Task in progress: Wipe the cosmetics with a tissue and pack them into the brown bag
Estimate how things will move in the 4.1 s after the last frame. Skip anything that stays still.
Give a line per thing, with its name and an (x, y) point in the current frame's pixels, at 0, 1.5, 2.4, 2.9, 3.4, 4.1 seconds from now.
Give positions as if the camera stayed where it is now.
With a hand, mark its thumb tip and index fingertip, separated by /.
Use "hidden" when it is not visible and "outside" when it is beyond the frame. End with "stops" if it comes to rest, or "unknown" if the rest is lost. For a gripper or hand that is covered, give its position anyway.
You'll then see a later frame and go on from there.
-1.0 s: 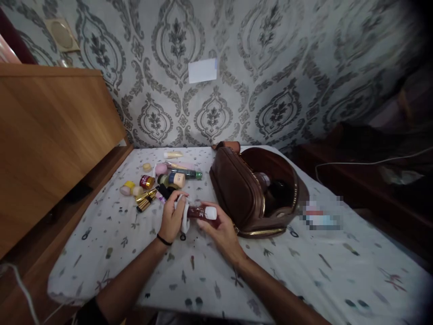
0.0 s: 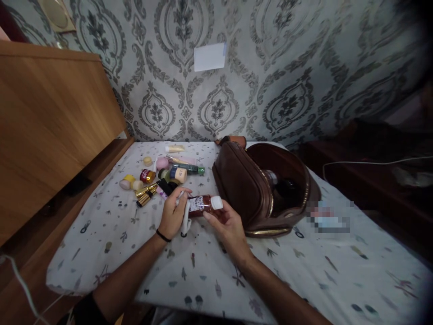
dark red bottle with white cap: (204, 203) (207, 204) (206, 219) (204, 213) (202, 226) (191, 224)
white tissue: (185, 215) (189, 218) (191, 225) (188, 217) (198, 230) (178, 225)
left hand: (187, 191)/(192, 194) (193, 194)/(195, 199) (196, 199)/(200, 201) (188, 194)/(191, 201) (199, 206)/(205, 206) (190, 194)/(182, 206)
right hand: (203, 212)/(206, 200) (204, 210)/(206, 196) (197, 226)/(199, 207) (197, 219)/(201, 201) (199, 231)/(195, 222) (190, 233)/(191, 220)

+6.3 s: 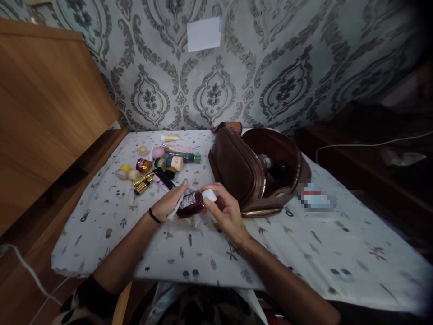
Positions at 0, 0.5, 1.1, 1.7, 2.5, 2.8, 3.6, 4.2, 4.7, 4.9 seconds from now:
dark red bottle with white cap: (194, 202) (196, 201) (297, 174) (302, 172) (280, 187) (280, 187) (282, 184) stops
white tissue: (173, 211) (200, 217) (236, 225) hidden hidden hidden hidden (218, 236) (170, 185) (141, 167)
right hand: (204, 199)/(201, 193) (208, 207)/(205, 196) (325, 172)/(323, 161) (303, 166)/(308, 168) (294, 189)/(283, 180) (292, 188)/(287, 183) (303, 187)/(295, 189) unknown

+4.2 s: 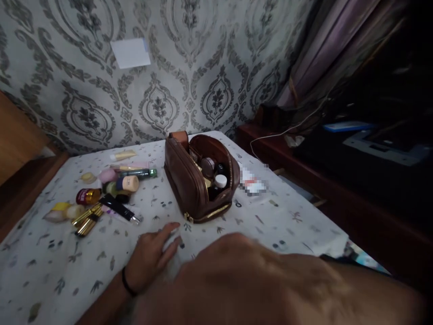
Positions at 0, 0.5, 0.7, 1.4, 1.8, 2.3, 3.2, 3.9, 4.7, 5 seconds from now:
white tissue: (173, 257) (115, 215) (71, 204) (127, 220) (105, 211) (80, 213) (114, 212) (35, 209) (37, 217) (21, 220)
black tube with silver cap: (120, 209) (120, 209) (120, 209) (120, 205) (116, 225) (105, 223) (117, 198) (127, 196) (132, 202) (132, 201)
left hand: (176, 239)/(182, 227) (117, 210)/(122, 206) (72, 196)/(81, 196) (130, 214)/(133, 210) (106, 210)/(111, 211) (60, 202)/(87, 207) (106, 201)/(120, 205) (46, 206)/(37, 201) (28, 207)/(27, 208) (24, 216)/outside

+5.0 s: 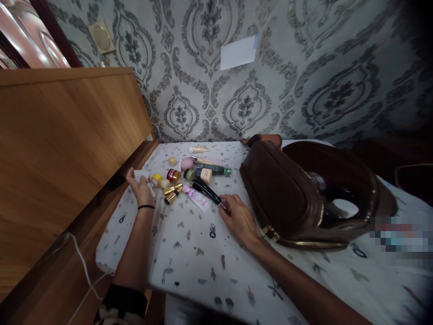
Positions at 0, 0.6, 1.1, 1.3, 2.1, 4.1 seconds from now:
white tissue: (143, 179) (153, 182) (151, 181) (189, 192) (227, 199) (230, 194)
black tube with silver cap: (208, 192) (208, 192) (210, 193) (214, 193) (215, 186) (215, 186)
small bottle with yellow cap: (156, 180) (156, 179) (155, 171) (201, 192) hidden (242, 208)
left hand: (145, 177)/(136, 166) (158, 180)/(153, 175) (152, 172)/(151, 169) (195, 191)/(196, 181) (227, 221)/(238, 209) (236, 198)/(234, 187)
right hand: (222, 207)/(218, 198) (223, 207)/(218, 200) (220, 205)/(218, 198) (220, 204)/(218, 194) (237, 211)/(232, 210) (248, 205)/(237, 204)

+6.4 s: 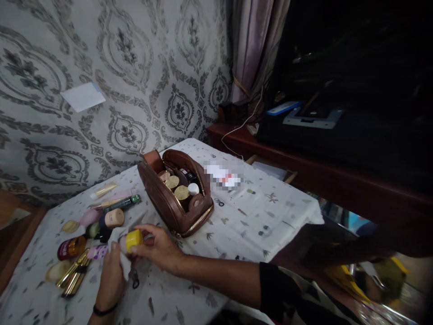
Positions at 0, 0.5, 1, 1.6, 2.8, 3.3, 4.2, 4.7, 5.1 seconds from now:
white tissue: hidden hidden (120, 240) (117, 249) (124, 242) (125, 243) (127, 245) (123, 249) (134, 244)
small bottle with yellow cap: (131, 241) (127, 250) (129, 245) (126, 255) (131, 259) (125, 263) (137, 253) (132, 240) (134, 237)
right hand: (126, 251)/(130, 230) (118, 266)/(126, 242) (132, 238)/(135, 245) (131, 240)/(129, 258) (127, 275)/(125, 248) (121, 281)/(120, 249) (131, 266)/(132, 250) (123, 255)/(132, 236) (128, 242)/(134, 237)

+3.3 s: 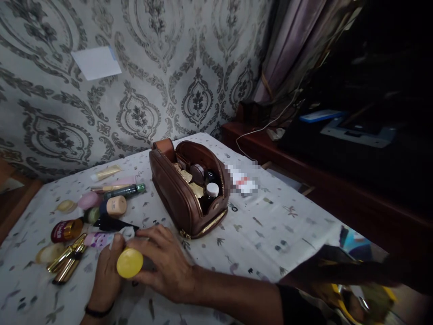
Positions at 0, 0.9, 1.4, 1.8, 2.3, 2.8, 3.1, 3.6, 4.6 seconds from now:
white tissue: (129, 237) (132, 240) (128, 244) (139, 240) (121, 243) (135, 242) (126, 243) (122, 248) (128, 247)
small bottle with yellow cap: (129, 262) (142, 250) (139, 237) (142, 233) (131, 240) (138, 233) (135, 238) (133, 240) (138, 245)
right hand: (124, 281)/(124, 244) (133, 264)/(136, 246) (129, 253)/(139, 232) (136, 239)/(141, 232) (135, 238)/(134, 236) (138, 232)/(142, 241) (136, 237)/(136, 235) (136, 237)/(140, 235) (125, 256)/(137, 243)

